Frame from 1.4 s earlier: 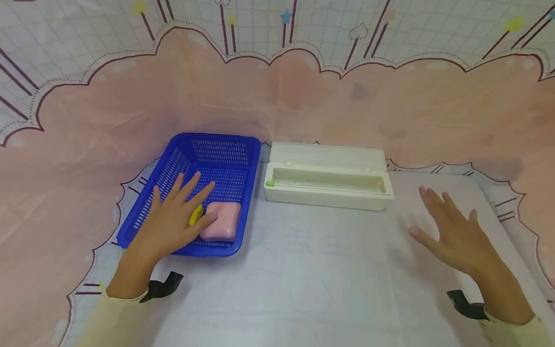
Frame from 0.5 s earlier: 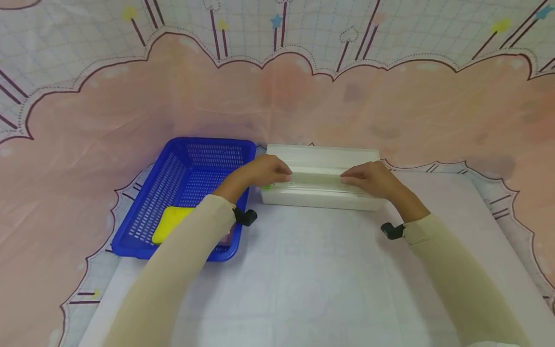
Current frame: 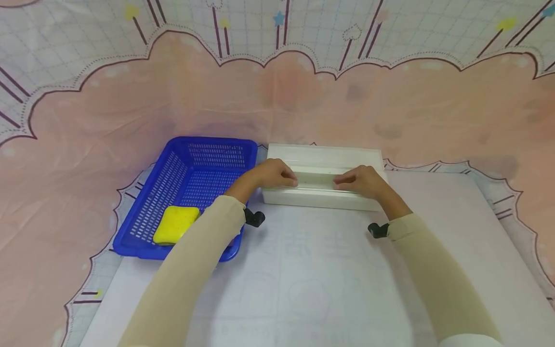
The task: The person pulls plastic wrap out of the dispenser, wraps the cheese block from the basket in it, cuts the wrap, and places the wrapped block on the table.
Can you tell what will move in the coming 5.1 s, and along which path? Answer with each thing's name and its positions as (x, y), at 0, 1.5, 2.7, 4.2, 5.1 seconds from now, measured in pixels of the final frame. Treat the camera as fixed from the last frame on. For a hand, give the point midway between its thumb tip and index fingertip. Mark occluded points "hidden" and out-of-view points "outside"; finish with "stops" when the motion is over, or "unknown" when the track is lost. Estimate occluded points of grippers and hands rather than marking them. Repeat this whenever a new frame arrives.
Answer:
clear plastic wrap sheet: (316, 182) (317, 182) (324, 179) (327, 187) (332, 234)
left hand: (291, 184) (288, 178) (284, 173) (267, 189) (268, 275)
right hand: (328, 183) (334, 184) (355, 185) (379, 191) (383, 264)

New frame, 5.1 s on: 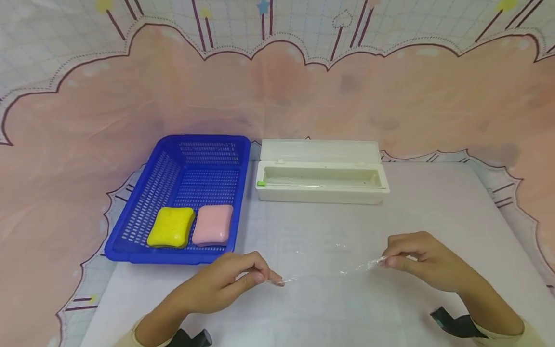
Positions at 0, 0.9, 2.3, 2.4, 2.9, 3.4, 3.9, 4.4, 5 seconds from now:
clear plastic wrap sheet: (326, 234) (320, 242) (322, 243) (322, 243) (321, 246) stops
left hand: (259, 280) (272, 296) (270, 296) (270, 297) (268, 282) (264, 291) (279, 272) unknown
right hand: (381, 264) (360, 286) (364, 288) (362, 286) (362, 267) (356, 273) (351, 262) (348, 269) (348, 269)

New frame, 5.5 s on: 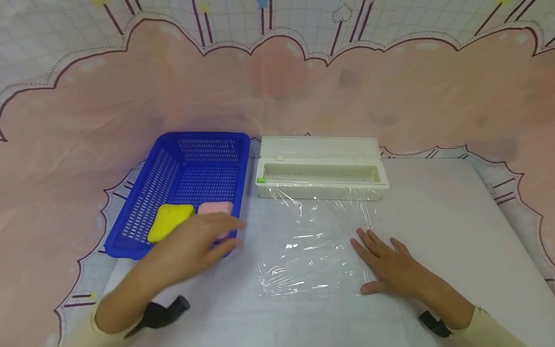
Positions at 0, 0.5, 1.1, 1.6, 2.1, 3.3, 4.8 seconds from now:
pink cheese block: (214, 211) (214, 211) (213, 221) (213, 219) (206, 203) (318, 240) (322, 250)
left hand: (240, 236) (209, 194) (212, 203) (206, 202) (187, 191) (292, 240) (300, 253)

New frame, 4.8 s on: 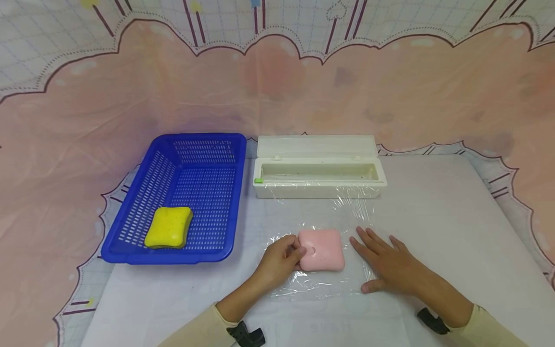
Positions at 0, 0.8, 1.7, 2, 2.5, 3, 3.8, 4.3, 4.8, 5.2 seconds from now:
pink cheese block: (321, 250) (320, 251) (320, 250) (320, 250) (320, 250) (320, 250) (318, 248) (318, 248) (319, 244) (318, 222)
clear plastic wrap sheet: (318, 244) (318, 244) (318, 243) (319, 240) (319, 234) (318, 232) (318, 231) (318, 231) (319, 228) (318, 215)
left hand: (299, 253) (297, 260) (266, 297) (264, 291) (265, 266) (266, 255) (303, 269) (307, 268) (306, 250) (301, 213)
right hand: (347, 264) (355, 262) (361, 293) (368, 283) (361, 261) (354, 256) (328, 267) (328, 265) (326, 249) (322, 220)

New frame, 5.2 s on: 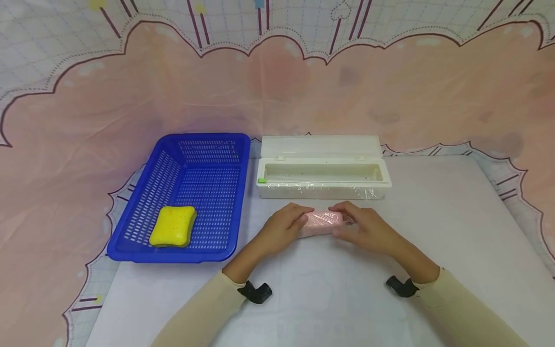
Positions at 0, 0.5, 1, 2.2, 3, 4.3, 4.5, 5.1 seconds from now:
pink cheese block: (322, 223) (319, 207) stops
clear plastic wrap sheet: (322, 216) (319, 205) stops
green slide cutter: (262, 180) (262, 180) (262, 180) (259, 179) (275, 180) (343, 179) (352, 179) (383, 180)
left hand: (304, 213) (298, 197) (294, 194) (263, 184) stops
right hand: (326, 220) (325, 198) (324, 195) (261, 180) (275, 180) (344, 179) (355, 177) (389, 176)

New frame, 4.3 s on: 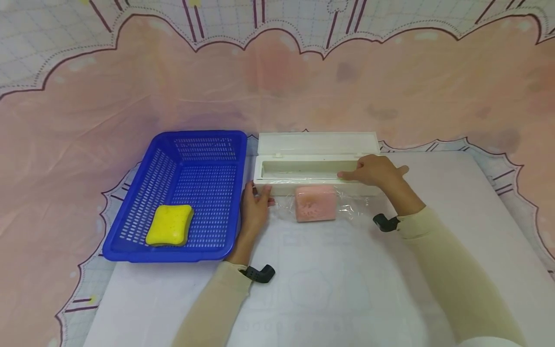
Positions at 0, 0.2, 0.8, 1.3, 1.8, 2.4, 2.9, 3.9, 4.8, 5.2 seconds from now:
pink cheese block: (316, 203) (316, 203) (316, 203) (316, 203) (315, 203) (316, 205) (317, 237) (316, 239) (313, 245) (313, 234)
clear plastic wrap sheet: (320, 203) (320, 203) (320, 203) (320, 203) (317, 202) (316, 204) (317, 234) (317, 238) (312, 249) (314, 240)
green slide cutter: (341, 176) (350, 177) (381, 177) stops
left hand: (259, 182) (259, 182) (259, 182) (255, 182) (293, 192) (295, 194) (296, 221) (289, 220) (290, 238) (294, 232)
right hand: (342, 176) (353, 174) (386, 173) (378, 174) (330, 192) (324, 196) (325, 224) (328, 218) (332, 230) (320, 226)

